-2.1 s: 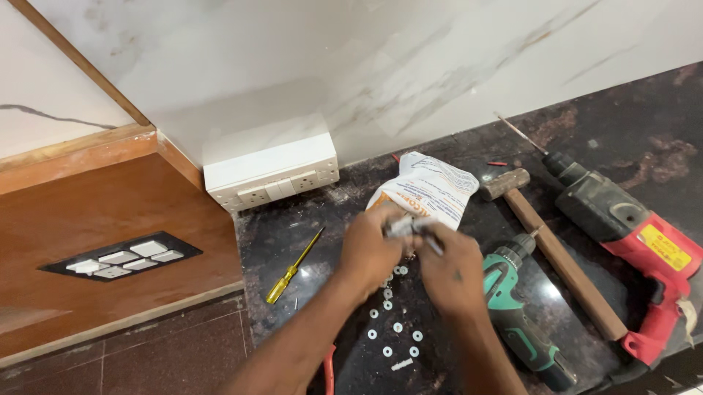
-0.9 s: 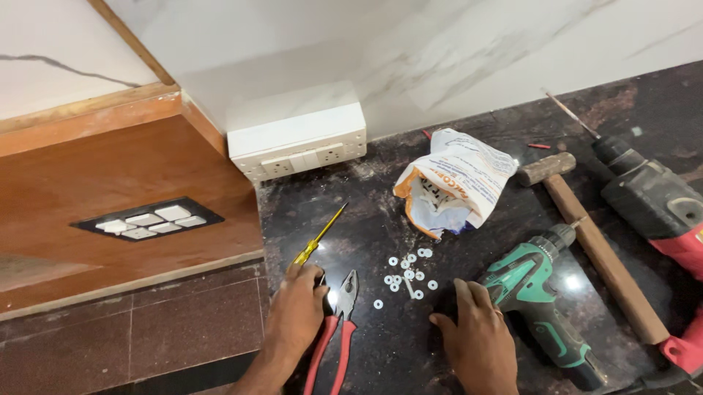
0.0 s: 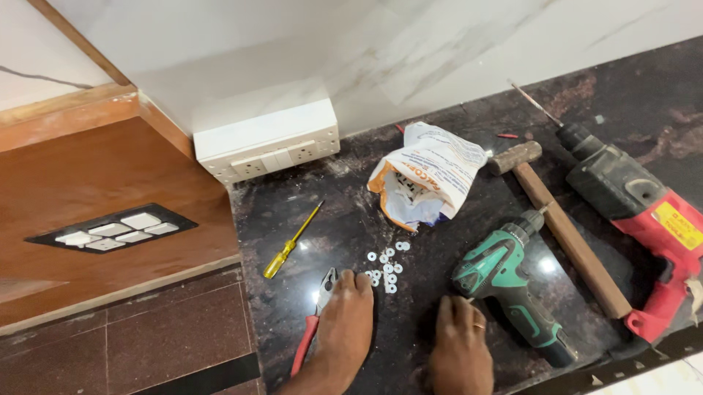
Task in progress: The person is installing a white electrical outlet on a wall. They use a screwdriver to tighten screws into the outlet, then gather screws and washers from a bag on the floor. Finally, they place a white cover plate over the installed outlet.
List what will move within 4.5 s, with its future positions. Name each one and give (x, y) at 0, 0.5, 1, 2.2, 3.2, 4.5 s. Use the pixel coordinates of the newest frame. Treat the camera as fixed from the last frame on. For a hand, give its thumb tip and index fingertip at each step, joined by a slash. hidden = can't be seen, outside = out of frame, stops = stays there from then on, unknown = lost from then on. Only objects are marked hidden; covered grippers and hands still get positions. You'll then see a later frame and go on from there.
bunch of small metal washers: (387, 267) (386, 266) (391, 271) (387, 274) (383, 287) (386, 275)
single white ribbed wall plug: (404, 339) (404, 339) (404, 339) (404, 339) hidden (394, 285)
left hand: (357, 300)/(360, 288) (365, 276)/(371, 238) (374, 275)/(380, 262) (380, 281)/(382, 263) (385, 272)/(394, 268) (367, 305)/(370, 277)
right hand: (447, 331)/(446, 291) (409, 277)/(412, 242) (396, 288)/(388, 251) (439, 268)/(431, 229) (398, 275)/(394, 259) (384, 294)/(384, 271)

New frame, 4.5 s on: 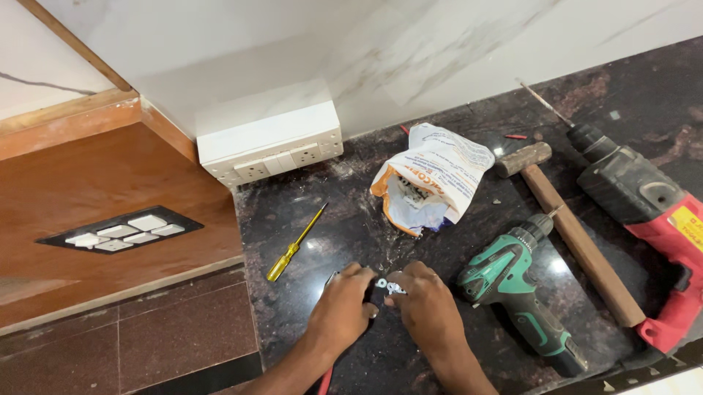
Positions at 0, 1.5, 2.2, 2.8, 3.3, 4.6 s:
bunch of small metal washers: (387, 286) (377, 295) (374, 295) (382, 310) (379, 306) (378, 306)
left hand: (370, 311)/(374, 282) (357, 268)/(369, 273) (373, 309)/(367, 295) (365, 300)/(371, 298) (362, 305)/(368, 297) (370, 314)/(366, 290)
right hand: (388, 299)/(388, 276) (388, 314)/(393, 278) (394, 308)/(395, 301) (395, 312)/(398, 300) (385, 322)/(386, 320) (381, 319)/(386, 314)

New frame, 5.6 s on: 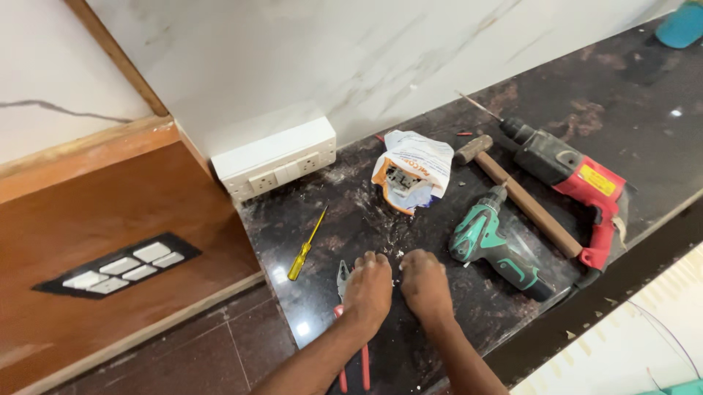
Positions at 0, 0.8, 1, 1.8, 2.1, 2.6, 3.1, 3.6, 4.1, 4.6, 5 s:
white and orange printed paper bag: (413, 171) (413, 171) (413, 171) (413, 171) (413, 171) (413, 171) (413, 171) (413, 171) (396, 171) (402, 158) (399, 193)
bunch of small metal washers: hidden hidden (388, 267) (359, 252) (375, 238) (403, 216) hidden hidden hidden hidden hidden
yellow tester screwdriver: (305, 248) (305, 248) (305, 248) (305, 248) (305, 248) (305, 248) (305, 248) (306, 245) (305, 246) (333, 226) (330, 228)
left hand: (376, 277)/(378, 265) (374, 273)/(378, 262) (382, 269)/(378, 265) (353, 229)/(365, 240) (383, 238)/(387, 239) (356, 217)/(367, 219) (334, 231)/(341, 233) (302, 247)/(296, 244) (304, 260)/(287, 242) (338, 238)/(322, 232) (337, 239)/(320, 233)
right hand: (410, 258)/(405, 259) (406, 265)/(412, 267) (402, 264)/(395, 260) (381, 256)/(372, 253) (395, 247)/(379, 244) (416, 204)/(400, 197) (423, 230)/(413, 228) (404, 213)/(395, 231) (405, 178)/(410, 214) (422, 165)/(404, 177) (409, 217)/(398, 235)

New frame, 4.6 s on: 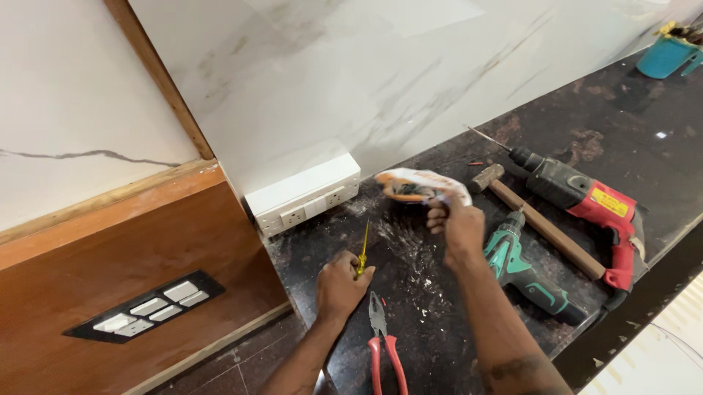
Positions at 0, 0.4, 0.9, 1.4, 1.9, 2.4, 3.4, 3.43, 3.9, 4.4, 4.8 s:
white and orange printed paper bag: (423, 189) (423, 223) stops
left hand: (372, 269)/(356, 264) (371, 270)/(353, 265) (381, 273)/(363, 266) (371, 269)/(363, 263) (467, 315)/(462, 310) outside outside outside outside outside outside
right hand: (450, 194)/(432, 206) (441, 245)/(430, 263) (407, 293)/(400, 296) (407, 305)/(400, 302) (446, 360)/(437, 353) outside outside outside outside outside outside

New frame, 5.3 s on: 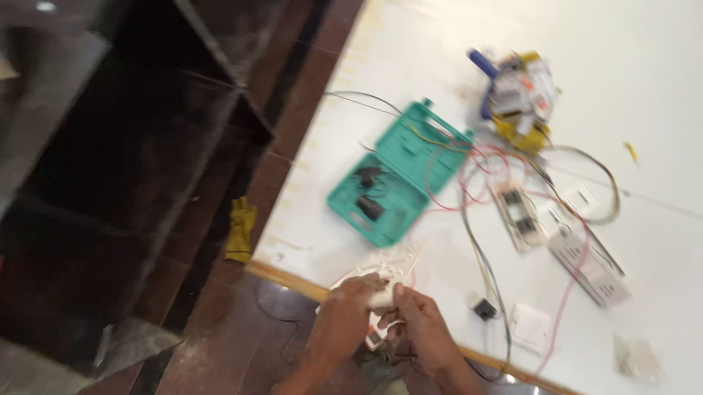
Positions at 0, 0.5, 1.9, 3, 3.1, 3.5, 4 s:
white six-opening cover plate: (382, 274) (136, 379) outside outside outside outside outside
left hand: (373, 301)/(375, 276) outside outside outside outside outside outside
right hand: (398, 289)/(380, 298) (182, 370)/(185, 357) outside outside outside outside outside

